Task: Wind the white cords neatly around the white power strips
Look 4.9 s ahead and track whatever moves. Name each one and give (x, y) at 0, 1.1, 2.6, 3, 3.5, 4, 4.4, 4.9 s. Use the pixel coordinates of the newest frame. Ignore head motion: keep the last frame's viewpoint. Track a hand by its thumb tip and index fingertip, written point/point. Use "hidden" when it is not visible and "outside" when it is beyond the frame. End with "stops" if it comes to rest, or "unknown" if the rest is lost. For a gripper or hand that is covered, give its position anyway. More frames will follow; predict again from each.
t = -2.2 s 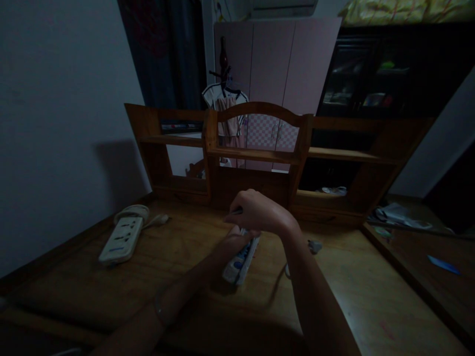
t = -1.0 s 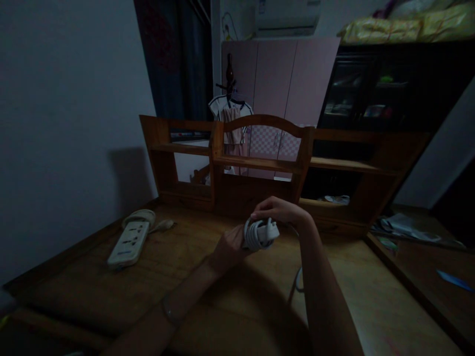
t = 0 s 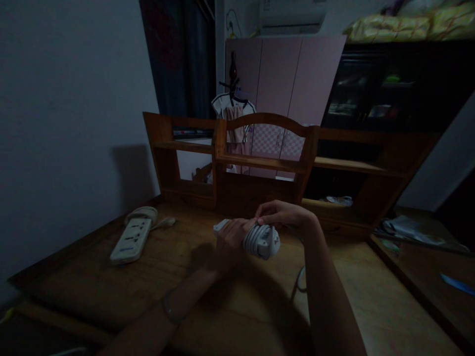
white and blue power strip with cord: (252, 238) (247, 235) (241, 262) (247, 261) (254, 263) (268, 257) (267, 259) (269, 250)
left hand: (250, 234)/(257, 221) (245, 232)/(249, 220) (263, 244)/(262, 245) (266, 248)/(263, 251) (272, 261)/(274, 248) (269, 272)/(275, 242) (264, 268)/(269, 252) (257, 249)/(267, 241)
right hand: (260, 222)/(257, 222) (260, 219)/(261, 222) (246, 230)/(248, 227) (250, 233)/(253, 224) (251, 238)/(255, 229) (274, 233)/(274, 223) (270, 230)/(270, 221) (270, 224)/(271, 217)

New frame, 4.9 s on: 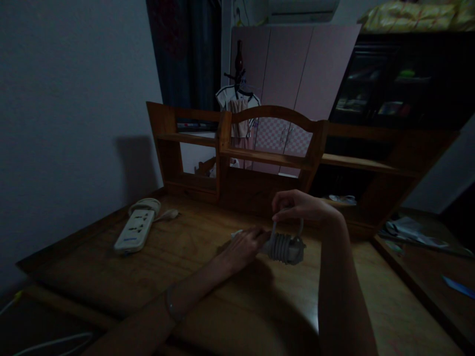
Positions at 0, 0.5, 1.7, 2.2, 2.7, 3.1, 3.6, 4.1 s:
white and blue power strip with cord: (272, 246) (268, 246) (237, 220) (241, 228) (251, 220) (258, 237) (270, 250) (267, 239)
left hand: (260, 245)/(270, 237) (258, 239)/(268, 220) (248, 217)/(245, 220) unknown
right hand: (275, 220)/(275, 213) (272, 221)/(270, 216) (256, 206)/(257, 209) (252, 223)/(249, 219) (265, 228)/(265, 223) (268, 229)/(264, 227) (272, 239)/(268, 226) (268, 224)/(266, 221)

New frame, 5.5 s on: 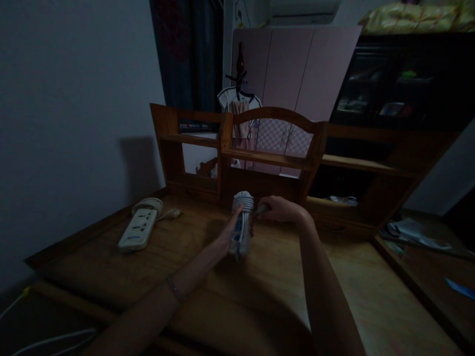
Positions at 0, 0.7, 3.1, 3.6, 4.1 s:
white and blue power strip with cord: (241, 222) (238, 217) hidden hidden (354, 258)
left hand: (240, 207)/(251, 223) (238, 207)/(246, 213) (265, 243)/(270, 231) stops

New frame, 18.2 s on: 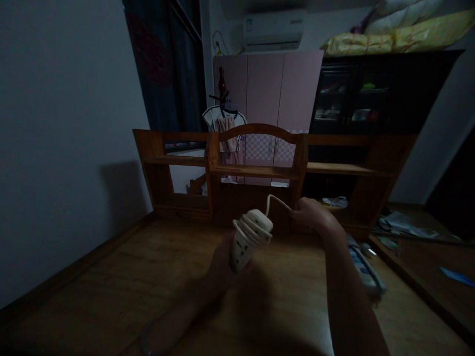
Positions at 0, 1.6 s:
cream-white power strip with cord: (247, 242) (261, 256)
left hand: (249, 262)/(239, 232) (255, 276)/(259, 242)

